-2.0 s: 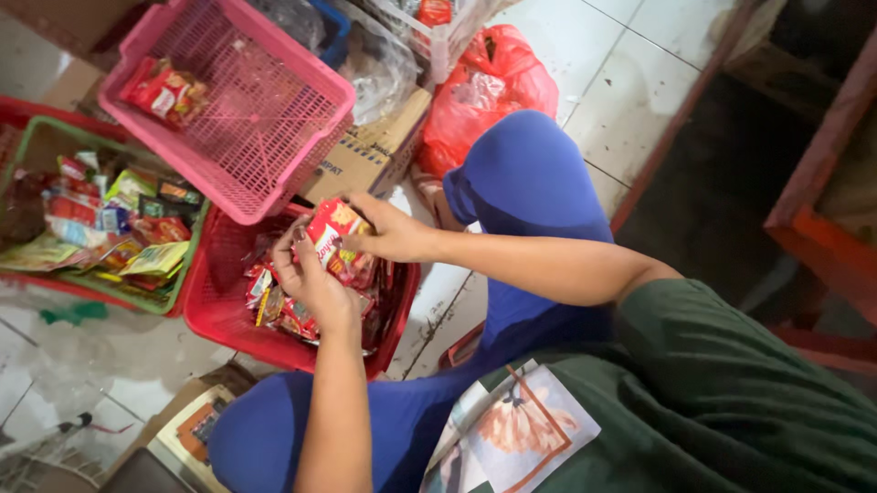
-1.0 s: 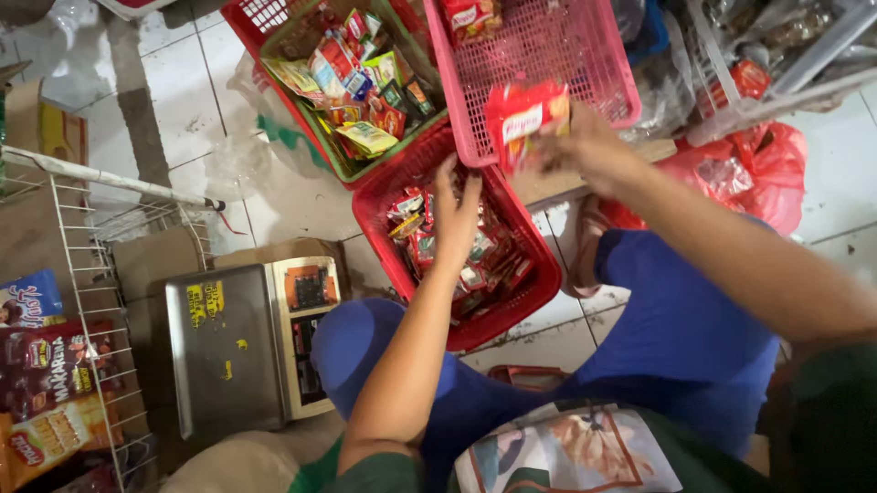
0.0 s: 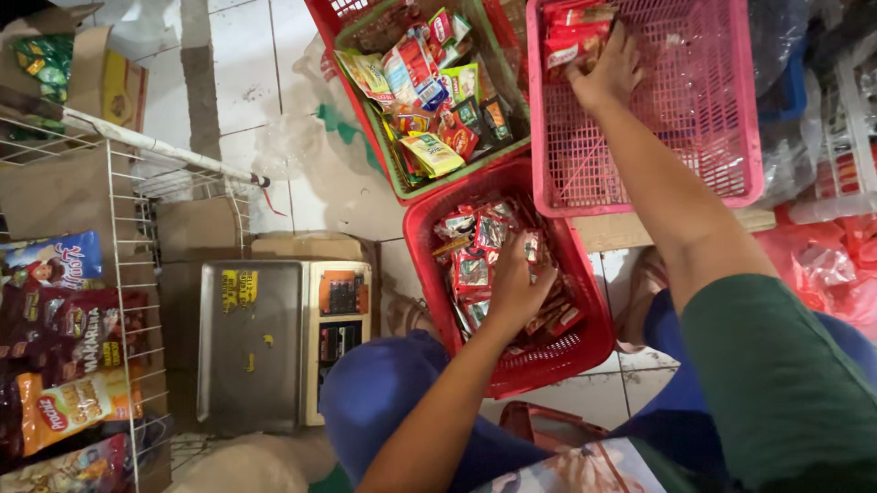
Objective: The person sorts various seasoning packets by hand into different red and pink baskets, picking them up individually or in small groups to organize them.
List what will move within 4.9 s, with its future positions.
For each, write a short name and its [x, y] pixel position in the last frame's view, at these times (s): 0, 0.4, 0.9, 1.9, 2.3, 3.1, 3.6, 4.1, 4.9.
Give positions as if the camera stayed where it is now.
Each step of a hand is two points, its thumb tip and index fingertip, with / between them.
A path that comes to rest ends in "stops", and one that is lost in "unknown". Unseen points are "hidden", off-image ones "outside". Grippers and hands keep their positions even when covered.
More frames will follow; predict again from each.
stack of red Royco packets: [575, 44] [562, 84] stops
left hand: [552, 268]/[527, 230] [556, 262]/[525, 224] [523, 266]/[493, 229] [468, 302]/[446, 272] [464, 306]/[442, 265] [446, 310]/[423, 277] [441, 301]/[411, 280] [472, 307]/[445, 275] [450, 320]/[431, 291]
right hand: [568, 65]/[624, 12] [636, 50]/outside [584, 283]/[589, 222] [549, 331]/[540, 302] [557, 306]/[544, 261] [565, 300]/[545, 272] [542, 330]/[518, 303] [506, 327]/[489, 283] [457, 324]/[455, 293]

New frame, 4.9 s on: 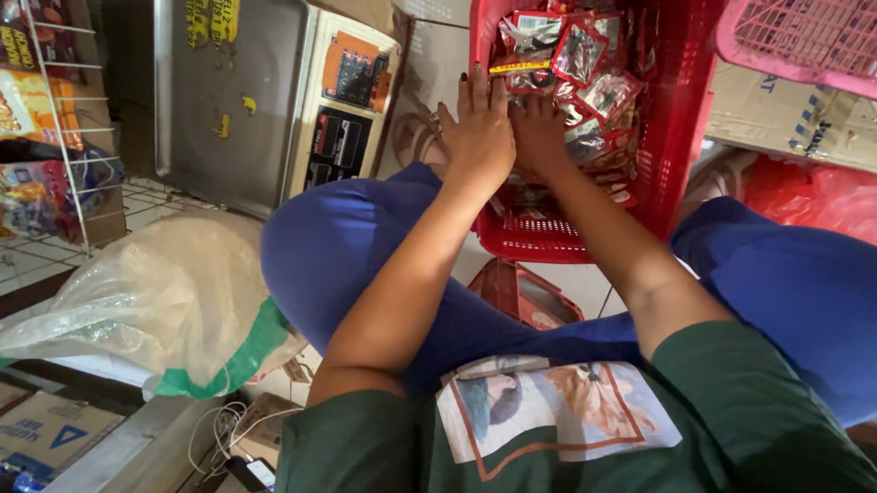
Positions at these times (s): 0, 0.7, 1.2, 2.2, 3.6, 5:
bunch of red Royco packets: hidden hidden [536, 61] outside outside outside
left hand: [504, 123]/[493, 76] [512, 129]/[497, 81] [544, 80]/[523, 33] [657, 14]/outside outside [673, 12]/outside
right hand: [500, 134]/[511, 95] [511, 130]/[518, 114] [536, 104]/[526, 87] outside outside [661, 42]/outside

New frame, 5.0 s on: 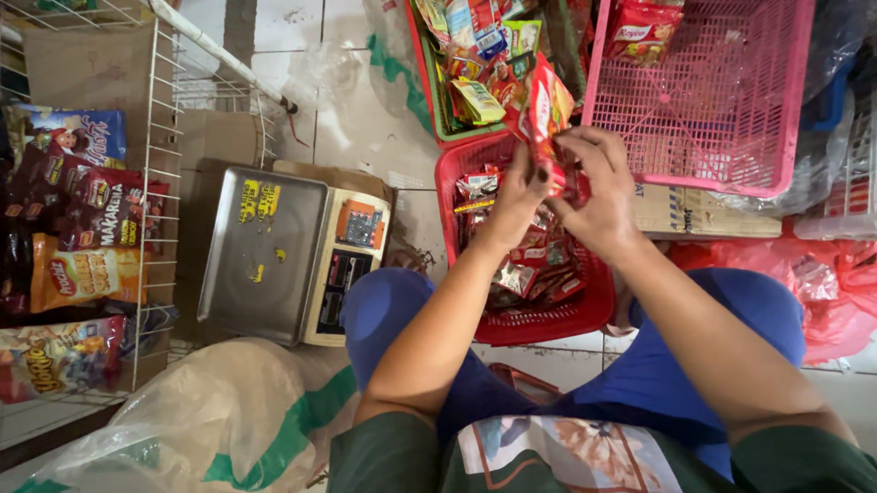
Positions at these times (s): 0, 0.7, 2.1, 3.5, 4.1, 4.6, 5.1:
bunch of red Royco packets: [544, 123] [570, 144] [554, 131] [569, 126] [556, 125] [561, 117] [559, 124]
left hand: [552, 172]/[547, 128] [542, 160]/[544, 142] [538, 163]/[529, 136] [524, 143]/[530, 129] [536, 152]/[540, 135] [533, 148]/[529, 129] [525, 138]/[518, 116]
right hand: [550, 187]/[564, 142] [591, 153]/[619, 100] [599, 145]/[599, 126] [611, 136]/[614, 124] [681, 104]/[686, 88] [601, 141]/[602, 122] [603, 143]/[600, 126]

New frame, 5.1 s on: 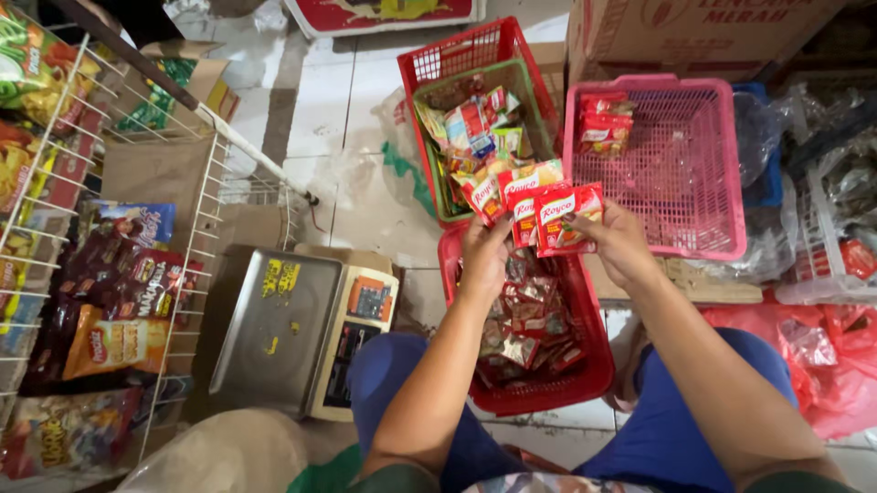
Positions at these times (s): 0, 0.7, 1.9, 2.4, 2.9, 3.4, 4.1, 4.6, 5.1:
bunch of red Royco packets: [534, 205] [529, 207] [522, 210] [529, 199] [531, 196] [518, 199] [570, 202] [549, 225] [534, 230]
left hand: [506, 217]/[500, 200] [504, 216]/[496, 201] [498, 218]/[487, 206] [500, 217]/[490, 205] [497, 218]/[491, 204] [513, 223]/[506, 206] [533, 231]/[539, 219] [530, 228]/[513, 218] [524, 227]/[499, 203]
right hand: [574, 219]/[570, 206] [573, 223]/[569, 206] [570, 227]/[568, 215] [601, 201]/[604, 187] [606, 199]/[606, 184] [637, 178]/[630, 163] [589, 202]/[589, 190] [558, 232]/[560, 211] [541, 258]/[553, 201]

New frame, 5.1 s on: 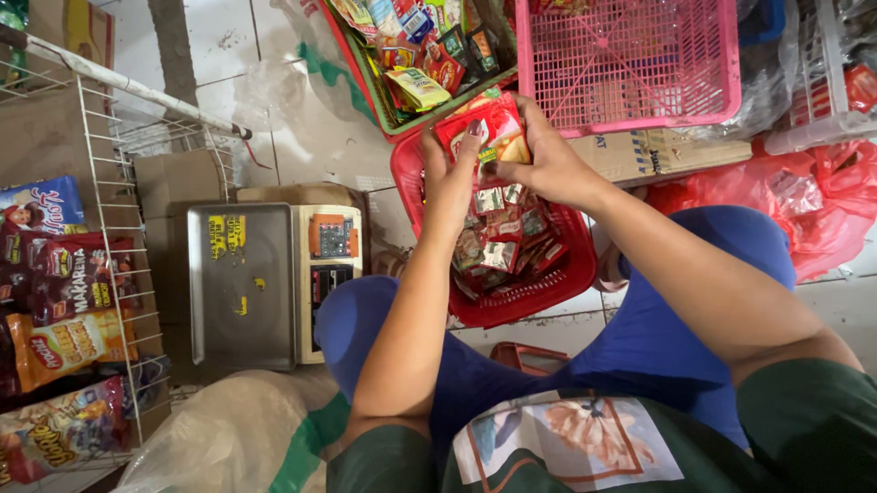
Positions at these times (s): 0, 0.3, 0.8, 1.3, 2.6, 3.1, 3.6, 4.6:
left hand: [473, 134]/[441, 107] [493, 141]/[447, 98] [479, 137]/[475, 120] [499, 151]/[488, 135] [506, 181]/[490, 159] [484, 193]/[466, 172] [473, 212]/[454, 201] [468, 236]/[432, 221]
right hand: [497, 168]/[502, 94] [514, 165]/[510, 97] [496, 174]/[522, 70] [509, 175]/[494, 97] unknown

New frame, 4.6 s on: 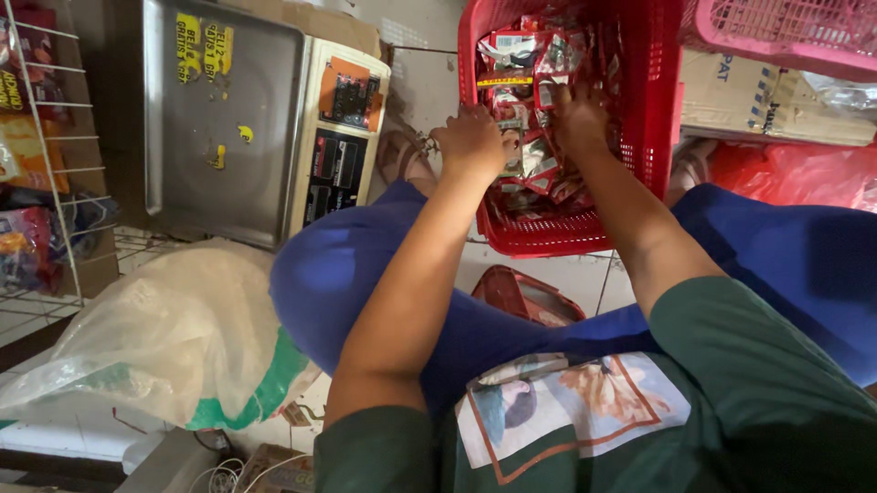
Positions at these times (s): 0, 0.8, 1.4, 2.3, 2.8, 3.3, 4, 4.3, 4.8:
bunch of mixed seasoning packets: hidden [631, 63] [677, 53] outside outside outside outside outside outside
single red Royco sachet: hidden [616, 115] [647, 120] [636, 34] [662, 55] [705, 41] [655, 34] [660, 33] [698, 20]
left hand: [513, 143]/[472, 112] [593, 26]/outside [625, 76]/[636, 39] outside [616, 17]/outside [584, 2]/outside [602, 15]/outside [605, 16]/outside [577, 9]/outside
right hand: [547, 121]/[555, 81] [649, 102]/[638, 60] [689, 110]/[682, 51] [711, 68]/outside [684, 61]/[696, 21] [744, 24]/outside [673, 83]/[681, 69] [675, 57]/outside [707, 42]/outside

